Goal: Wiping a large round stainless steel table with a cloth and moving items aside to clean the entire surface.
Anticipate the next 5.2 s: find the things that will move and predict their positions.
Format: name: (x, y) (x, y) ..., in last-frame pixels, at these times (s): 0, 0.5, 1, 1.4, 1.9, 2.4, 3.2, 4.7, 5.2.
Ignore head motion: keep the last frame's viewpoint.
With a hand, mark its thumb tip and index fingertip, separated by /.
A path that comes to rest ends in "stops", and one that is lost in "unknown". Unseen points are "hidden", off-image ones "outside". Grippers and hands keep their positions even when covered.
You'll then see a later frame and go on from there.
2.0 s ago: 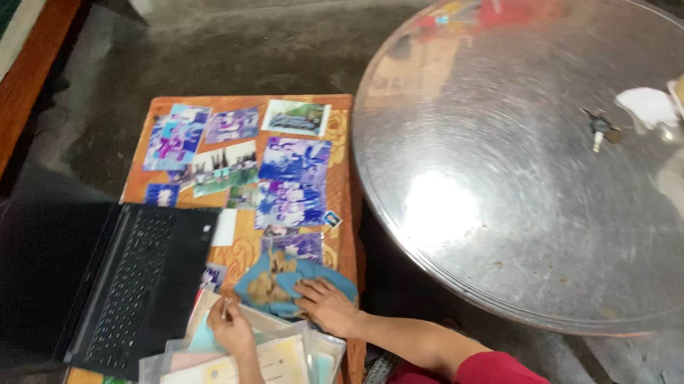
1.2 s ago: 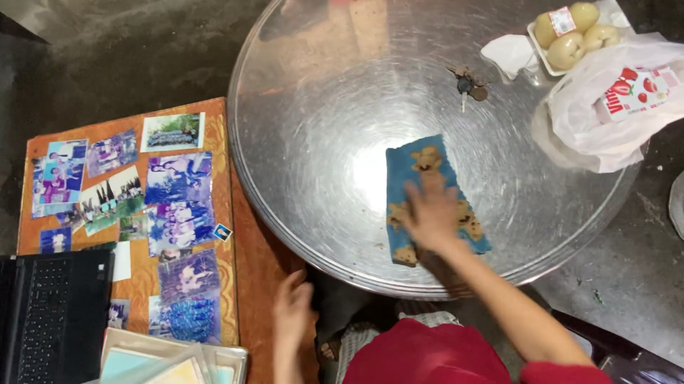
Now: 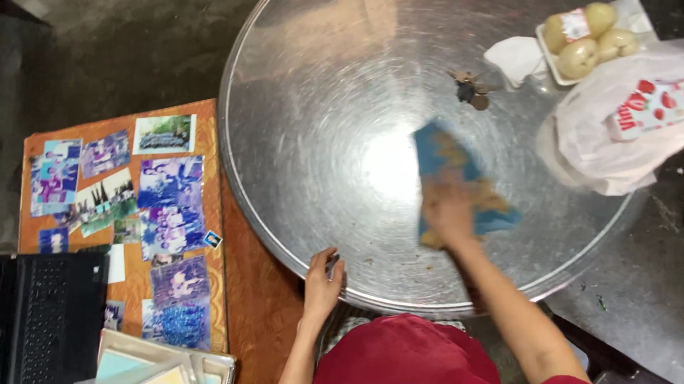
blue cloth with teddy bear print: (457, 190) (305, 197) (384, 135) (310, 143) (379, 121) (366, 55) (383, 78) (315, 176) (369, 180)
left hand: (339, 263)/(336, 250) (296, 222)/(281, 208) (333, 174)/(324, 157) (342, 151)/(324, 126) (390, 141)/(401, 123) (386, 71)/(389, 48) (388, 97)/(396, 73) (329, 185)/(321, 164) (382, 199)/(380, 171)
right hand: (428, 201)/(427, 179) (292, 230)/(294, 230) (352, 140)/(362, 122) (392, 143)/(404, 126) (394, 151)/(413, 141) (385, 147)/(397, 123) (393, 149)/(407, 131) (411, 147)/(425, 127) (430, 204)/(433, 181)

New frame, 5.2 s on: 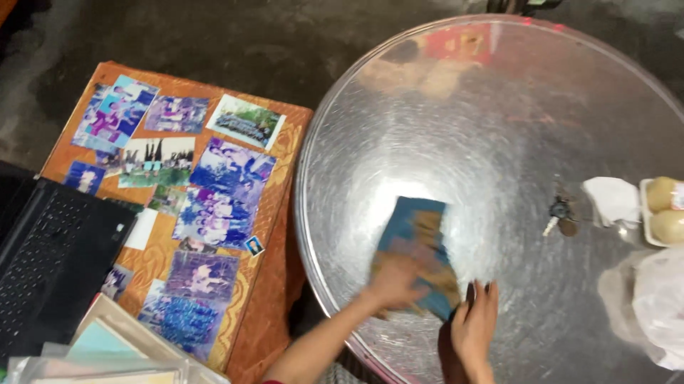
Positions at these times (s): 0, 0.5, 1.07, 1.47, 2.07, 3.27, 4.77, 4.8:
blue cloth with teddy bear print: (415, 258) (450, 356) (480, 340) (425, 368) (433, 352) (492, 270) (509, 283) (519, 280)
left hand: (423, 284)/(430, 254) (462, 380)/(460, 335) (378, 316)/(351, 286) (369, 318)/(342, 283) (374, 320)/(344, 285) (354, 278)/(317, 252) (386, 309)/(347, 289) (387, 311)/(347, 291)
right hand: (469, 306)/(478, 283) (469, 350)/(478, 325) (449, 344)/(461, 328) (408, 372)/(418, 344) (415, 362)/(421, 328) (467, 266)/(486, 242) (490, 305)/(500, 296) (498, 304)/(506, 299)

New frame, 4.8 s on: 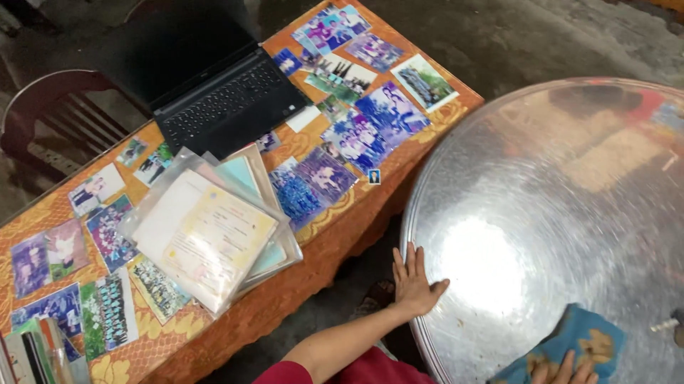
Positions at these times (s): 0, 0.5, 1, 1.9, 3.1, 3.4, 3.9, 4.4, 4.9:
blue cloth with teddy bear print: (572, 350) (458, 313) (460, 268) (456, 190) (552, 122) (534, 237) (512, 185) (470, 156) (425, 172)
left hand: (446, 280)/(419, 248) (428, 276)/(407, 250) (438, 260)/(430, 228) (475, 209)/(478, 179) (570, 131)/(577, 110) (536, 253)/(557, 243) (514, 197)/(528, 178) (486, 171)/(492, 149) (440, 190)/(446, 166)
right hand: (535, 357)/(547, 358) (428, 317)/(432, 298) (437, 267)/(443, 253) (543, 278)/(556, 275) (520, 283)/(539, 284) (519, 285)/(546, 285) (531, 288)/(554, 283) (540, 293)/(563, 287) (548, 296)/(573, 292)

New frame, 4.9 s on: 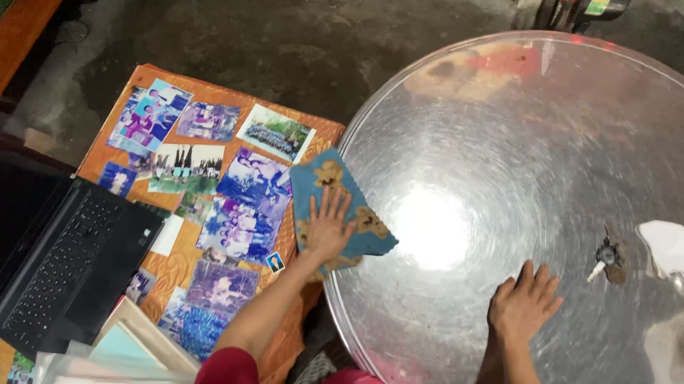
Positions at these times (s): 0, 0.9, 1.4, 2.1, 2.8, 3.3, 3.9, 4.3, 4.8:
blue cloth with teddy bear print: (335, 215) (417, 347) outside (520, 377) outside (513, 345) (610, 383) (623, 315) (621, 331)
bunch of keys: (608, 257) (608, 257) (608, 257) (608, 257) (608, 257) (608, 257) (608, 257) (608, 257) (594, 224)
left hand: (359, 227)/(352, 198) (441, 355)/(436, 322) (422, 352)/(411, 313) (427, 360)/(422, 326) (425, 346)/(420, 313) (445, 321)/(422, 296) (679, 349)/(646, 304) (572, 349)/(546, 326) (598, 243)/(604, 221)
right hand: (511, 282)/(529, 264) outside outside outside/(481, 374) outside outside/(489, 365) outside (598, 360)/(598, 325) (564, 368)/(590, 330)

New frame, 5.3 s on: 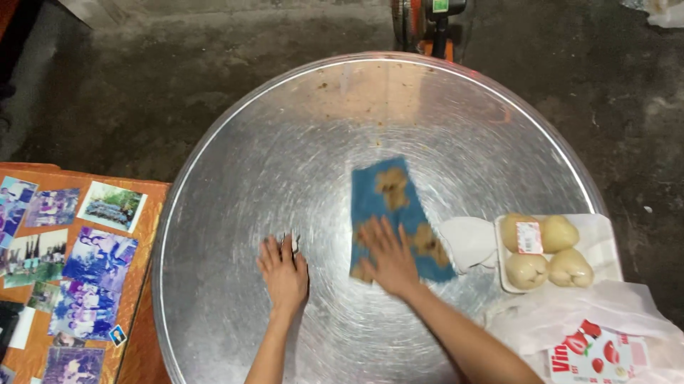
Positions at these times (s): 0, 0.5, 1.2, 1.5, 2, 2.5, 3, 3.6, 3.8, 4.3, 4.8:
blue cloth with teddy bear print: (395, 224) (381, 305) outside outside outside outside outside (238, 383) (247, 371) (374, 319) (319, 246)
bunch of keys: (289, 247) (275, 251) (270, 258) stops
left hand: (300, 256)/(289, 237) (287, 260)/(276, 240) outside/(423, 362) (286, 361)/(246, 357) (402, 382)/(378, 354) outside outside (267, 349)/(234, 335) (263, 334)/(229, 327) (415, 320)/(410, 287) (349, 226)/(331, 201)
right hand: (360, 261)/(360, 228) (351, 350)/(345, 313) outside outside outside outside outside outside outside outside/(400, 375) (408, 372)/(399, 363)

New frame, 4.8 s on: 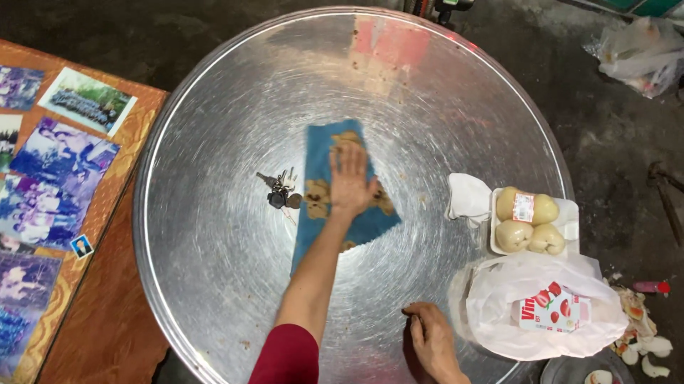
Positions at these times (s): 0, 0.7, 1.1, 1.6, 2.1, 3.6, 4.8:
blue cloth with teddy bear print: (342, 192) (383, 281) (362, 345) (286, 228) (330, 146) (293, 253) (423, 340)
bunch of keys: (280, 193) (281, 190) (260, 302) (289, 356) (289, 356) (289, 356) (293, 353)
left hand: (379, 178)/(365, 150) (312, 202)/(296, 176) (285, 316)/(277, 292) (223, 304)/(185, 296) (224, 297)/(178, 297) (213, 298)/(169, 298) (328, 354)/(306, 329)
right hand: (417, 319)/(408, 310) (361, 315)/(374, 278) (366, 355)/(353, 325) (273, 265)/(268, 234) (297, 157)/(302, 135) (292, 259)/(283, 240) (405, 370)/(404, 338)

